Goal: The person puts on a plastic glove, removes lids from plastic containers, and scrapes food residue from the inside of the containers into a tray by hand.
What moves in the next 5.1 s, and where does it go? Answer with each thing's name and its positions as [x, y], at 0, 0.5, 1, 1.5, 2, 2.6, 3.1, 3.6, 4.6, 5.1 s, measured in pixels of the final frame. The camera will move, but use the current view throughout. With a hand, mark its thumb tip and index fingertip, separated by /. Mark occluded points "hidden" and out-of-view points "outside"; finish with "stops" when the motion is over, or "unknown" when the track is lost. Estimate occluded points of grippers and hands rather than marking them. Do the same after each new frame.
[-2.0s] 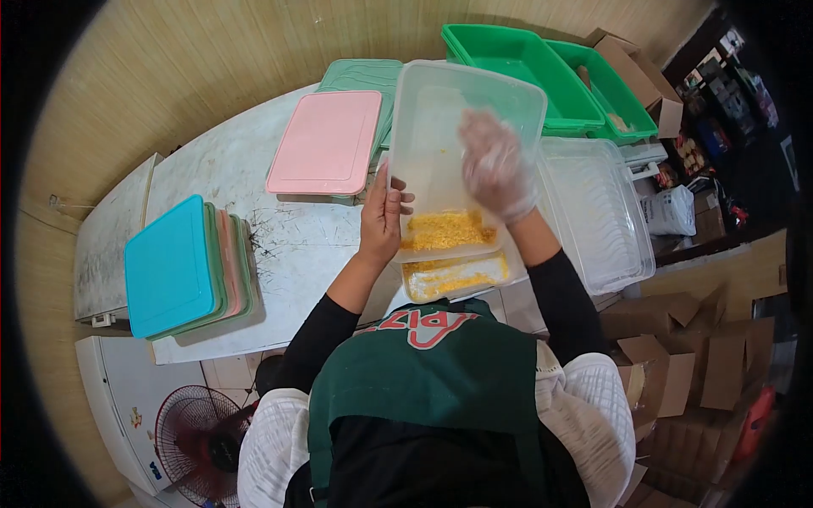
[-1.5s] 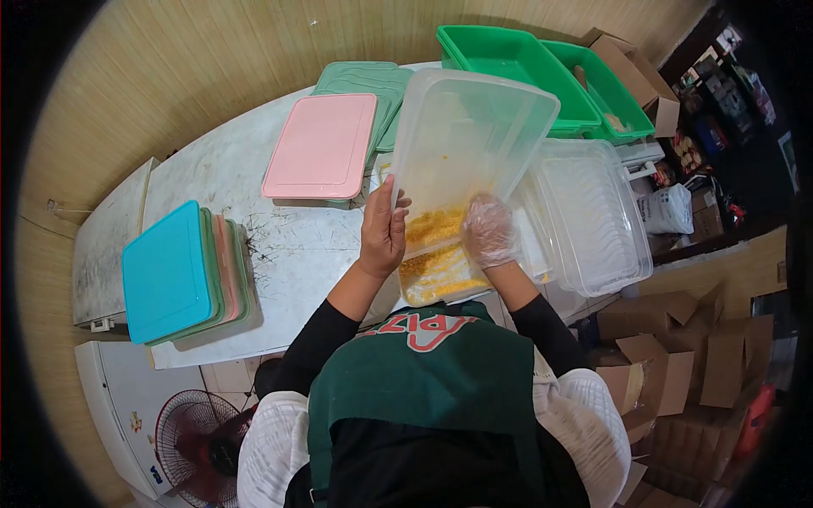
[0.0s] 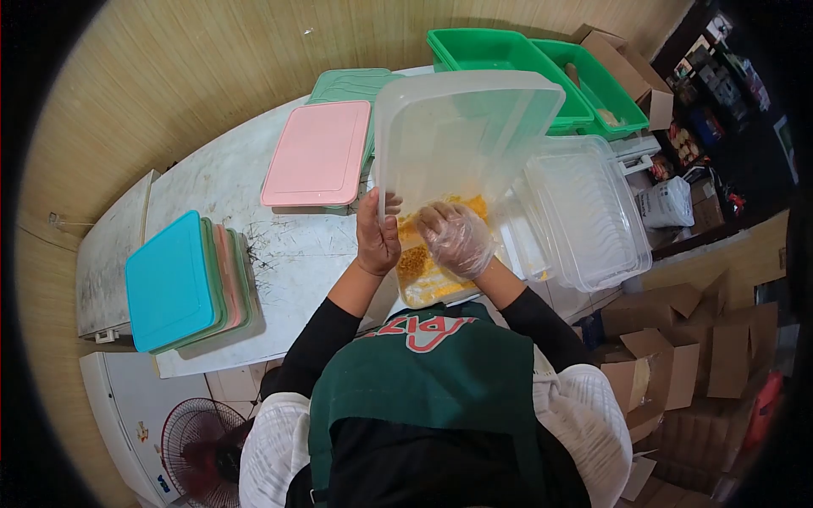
clear plastic container: [460, 150] [490, 182] [477, 165] [472, 160] [520, 238] [505, 204] [510, 205] [504, 188] [465, 150] [434, 139]
left hand: [389, 219]/[372, 191] [402, 224]/[396, 197] [397, 219]/[392, 193] [392, 219]/[382, 196] [421, 242]/[423, 220] [407, 224]/[392, 203] [415, 227]/[404, 209] [413, 226]/[397, 203] [374, 213]/[362, 195] [367, 210]/[344, 194]
right hand: [431, 237]/[419, 218] [422, 258]/[412, 241] [451, 234]/[443, 220] [461, 224]/[457, 205] [462, 241]/[464, 218] [456, 215]/[465, 194] [431, 239]/[430, 215] [415, 234]/[414, 214] [444, 207]/[445, 186] [438, 220]/[435, 211]

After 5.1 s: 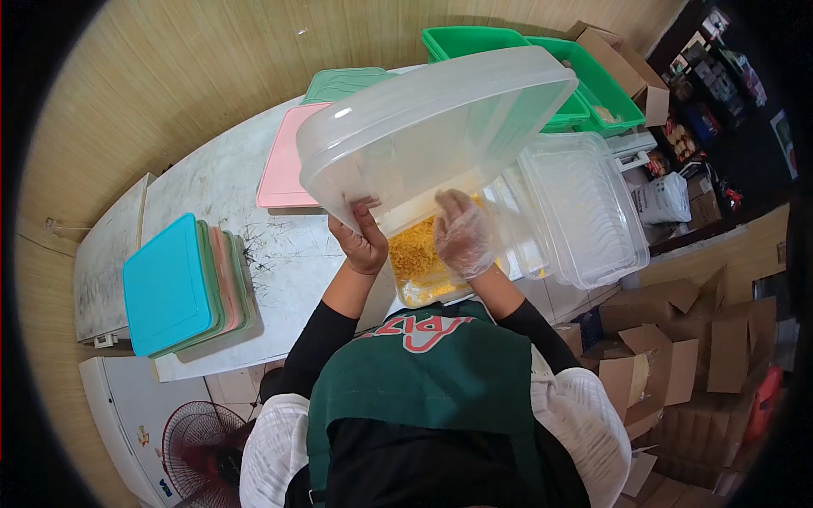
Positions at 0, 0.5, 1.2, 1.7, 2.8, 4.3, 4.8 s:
clear plastic container: [429, 137] [487, 193] [356, 117] [531, 167] [580, 199] stops
blue plastic lid: [166, 284] [166, 284] [166, 284] [166, 284] [162, 287] [293, 162] [297, 170]
left hand: [362, 210]/[339, 194] [395, 220]/[395, 199] [341, 197]/[311, 180] [496, 199]/[480, 176] [208, 308]/[189, 300] [325, 210]/[319, 206] [185, 281]/[172, 294]
right hand: [435, 219]/[432, 209] [403, 240]/[395, 220] [478, 210]/[496, 186] [625, 219]/[623, 203] [662, 236]/[659, 250] [677, 239]/[688, 246] [676, 223]/[686, 225]

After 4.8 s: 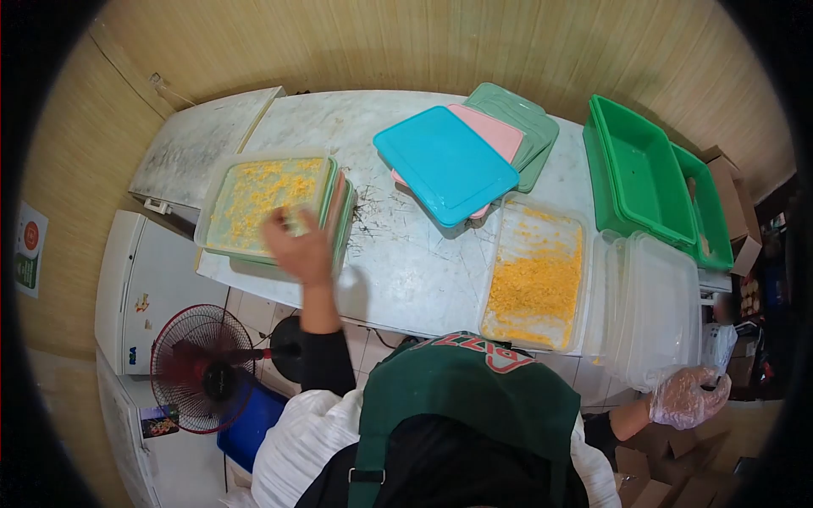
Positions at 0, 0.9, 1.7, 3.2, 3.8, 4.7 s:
clear plastic container: [266, 208] [254, 191] [558, 242] [560, 253] [554, 256] [540, 257]
clear plastic insert tray: [267, 203] [257, 189] [559, 240] [559, 251] [554, 253] [591, 190]
left hand: [304, 207]/[282, 210] [221, 229]/[207, 231] [509, 228]/[507, 194] [520, 213]/[523, 199] [515, 214]/[517, 202] [504, 206]/[500, 198]
right hand: [721, 369]/[727, 374] [685, 305]/[699, 300] [531, 174]/[543, 146] [549, 181]/[548, 167] [555, 176]/[558, 170] [656, 133]/[654, 144]

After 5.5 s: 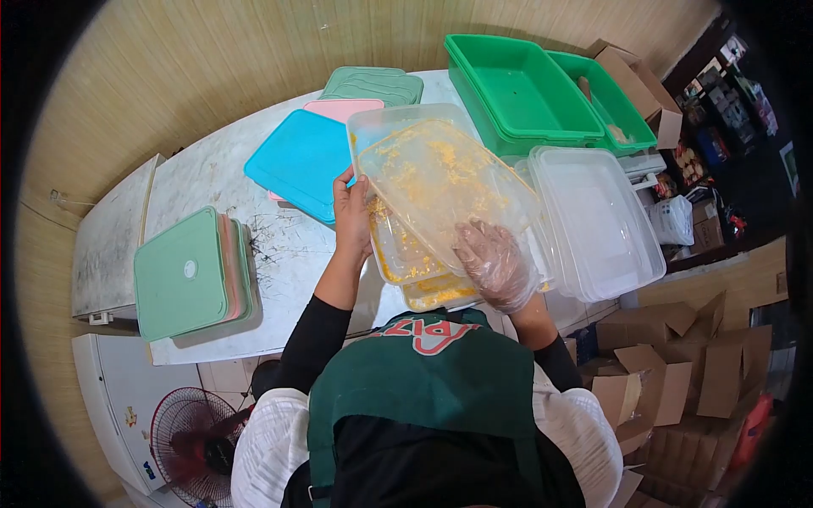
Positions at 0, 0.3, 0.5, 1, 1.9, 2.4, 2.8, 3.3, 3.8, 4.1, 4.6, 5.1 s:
clear plastic container: [422, 194] [414, 190] [418, 192] [416, 193] [432, 185] [442, 165] [467, 167] [468, 165] [465, 169] [467, 167] [471, 166] [488, 177]
clear plastic insert tray: [448, 198] [464, 178] [446, 196] [450, 196] [597, 166] [608, 228] [599, 226] stops
left hand: [362, 177]/[360, 169] [357, 177]/[355, 171] [357, 179]/[354, 173] [358, 181]/[354, 174] [364, 178]/[360, 169] [388, 182]/[373, 158] [401, 197]/[386, 176] [406, 189]/[388, 152] [402, 195]/[387, 163] [408, 195]/[394, 161] [410, 207]/[407, 178] [412, 213]/[400, 196]
right hand: [472, 262]/[462, 245] [483, 258]/[475, 237] [463, 267]/[451, 247] [469, 261]/[459, 237] [621, 262]/[626, 228] [631, 300]/[633, 277] [611, 298]/[622, 268] [485, 182]/[481, 157] [410, 187]/[403, 176] [422, 227]/[415, 221] [519, 134]/[527, 111] [477, 194]/[480, 189]

